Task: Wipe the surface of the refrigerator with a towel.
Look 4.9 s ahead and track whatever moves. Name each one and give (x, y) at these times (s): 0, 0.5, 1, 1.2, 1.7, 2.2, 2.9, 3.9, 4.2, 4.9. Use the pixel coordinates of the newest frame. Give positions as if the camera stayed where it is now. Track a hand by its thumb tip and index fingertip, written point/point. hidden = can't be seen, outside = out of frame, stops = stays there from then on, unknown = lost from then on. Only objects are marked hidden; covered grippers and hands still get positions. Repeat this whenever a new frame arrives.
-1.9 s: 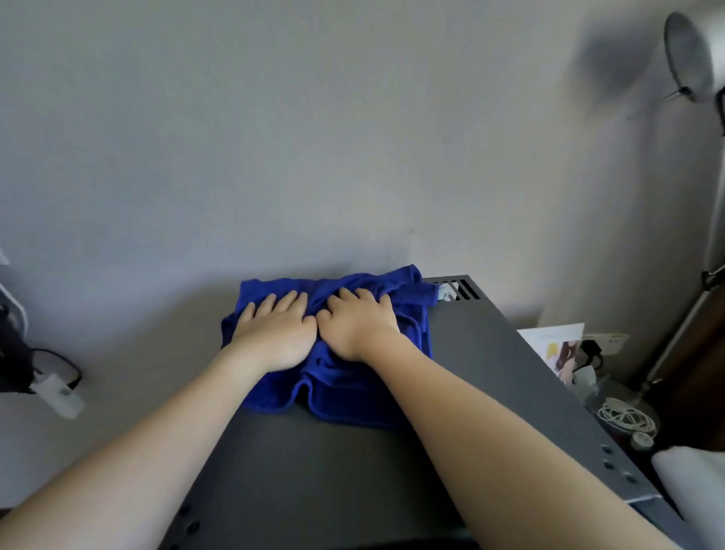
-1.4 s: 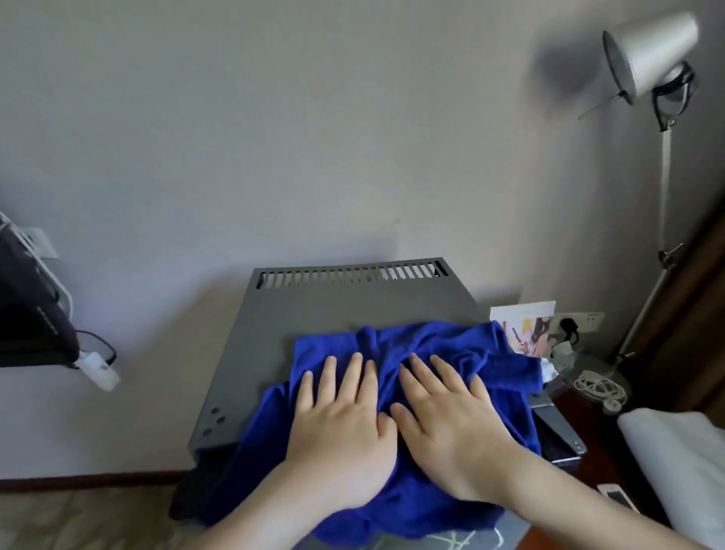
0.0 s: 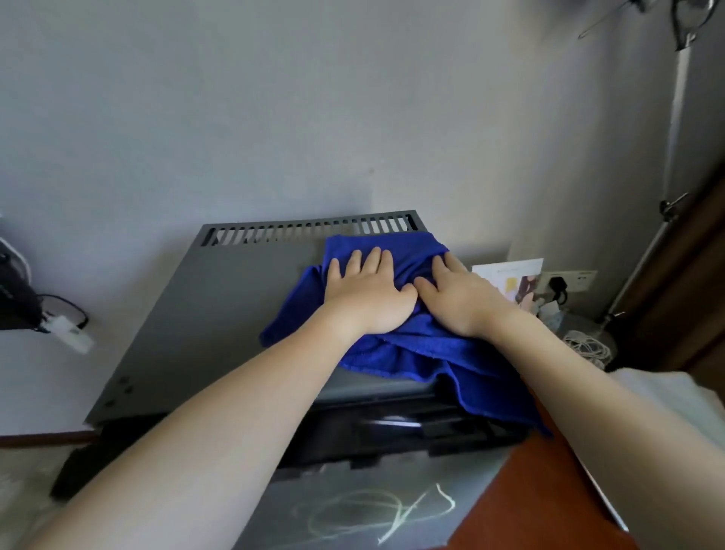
blue towel: (402, 323) (434, 430) outside outside (190, 521) outside outside (197, 535) outside outside
left hand: (409, 280)/(385, 248) (415, 412)/(382, 400) (230, 528)/(133, 472) (97, 529)/(20, 499) (147, 474)/(106, 452) (200, 498)/(158, 485) outside (134, 520)/(136, 502) outside outside
right hand: (417, 276)/(430, 283) (469, 372)/(509, 366) (341, 485)/(426, 447) (216, 513)/(315, 457) (231, 461)/(257, 440) (259, 509)/(263, 471) outside (236, 474)/(217, 508) (251, 546)/(243, 546) outside/(259, 549)

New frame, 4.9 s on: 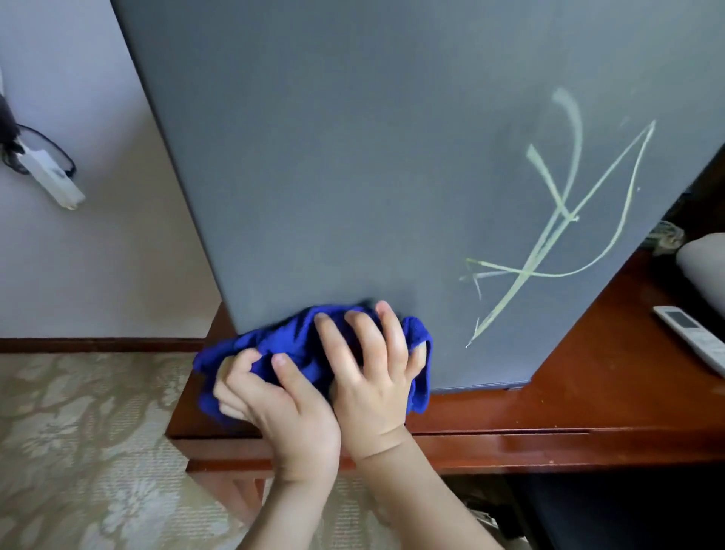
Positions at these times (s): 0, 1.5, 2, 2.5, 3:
blue towel: (312, 357) (384, 384) (535, 119) (520, 175) (456, 375)
left hand: (278, 357)/(263, 348) (401, 386)/(366, 354) (550, 117)/(501, 15) (560, 185)/(531, 101) (479, 376)/(466, 345)
right hand: (329, 333)/(326, 309) (412, 379)/(416, 350) (620, 75)/outside (613, 165)/(694, 84) (507, 369)/(531, 341)

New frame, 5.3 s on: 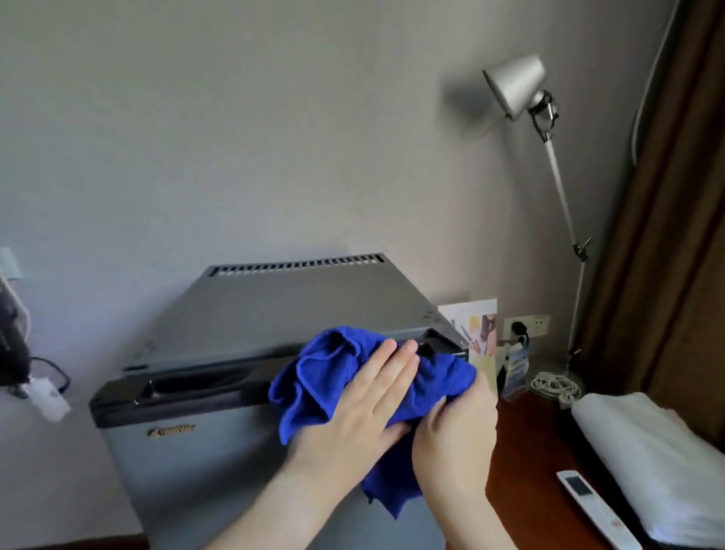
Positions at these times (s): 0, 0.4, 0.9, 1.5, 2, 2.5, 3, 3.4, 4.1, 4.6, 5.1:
blue towel: (368, 403) (340, 416) outside hidden outside outside (21, 243) (72, 247) (191, 294) (215, 381) (224, 439)
left hand: (402, 407)/(399, 344) (259, 427)/(282, 388) outside unknown
right hand: (439, 395)/(456, 363) (383, 398)/(383, 354) outside outside outside outside (25, 228)/(32, 202) (60, 246)/(72, 217) (190, 302)/(197, 271) (215, 402)/(209, 374) (218, 468)/(223, 433)

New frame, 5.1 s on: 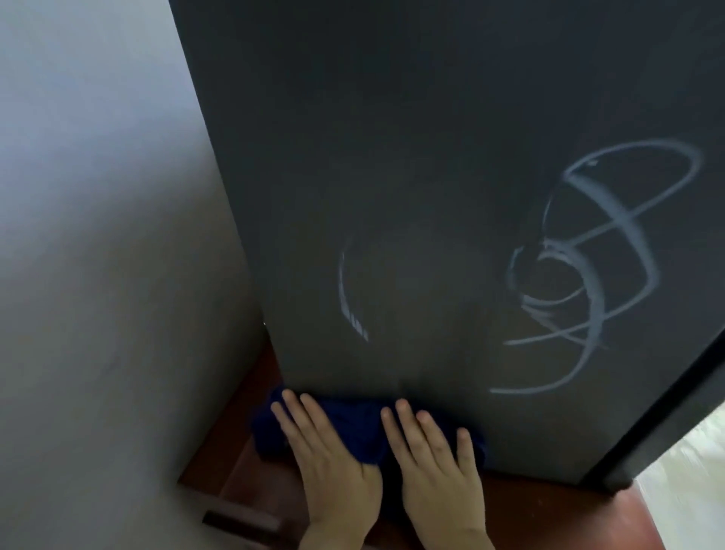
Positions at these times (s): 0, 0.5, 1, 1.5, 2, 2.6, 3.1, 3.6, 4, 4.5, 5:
blue towel: (368, 431) (347, 94) (343, 185) (373, 429) (426, 281) (519, 92) (475, 444) (573, 293) outside (544, 431) (601, 359)
left hand: (356, 451)/(298, 395) outside/(216, 15) (368, 141)/(255, 110) (373, 425)/(325, 395) (447, 257)/(353, 217) (550, 87)/(476, 13) (481, 458)/(457, 408) (591, 284)/(532, 205) outside (557, 442)/(538, 397) (554, 354)/(571, 323)
right hand: (414, 451)/(390, 406) (397, 60)/outside (408, 215)/(395, 143) (412, 454)/(396, 422) (484, 305)/(480, 246) (620, 122)/(659, 28) (516, 469)/(503, 428) (603, 316)/(620, 256) outside (587, 445)/(583, 426) (667, 363)/(646, 346)

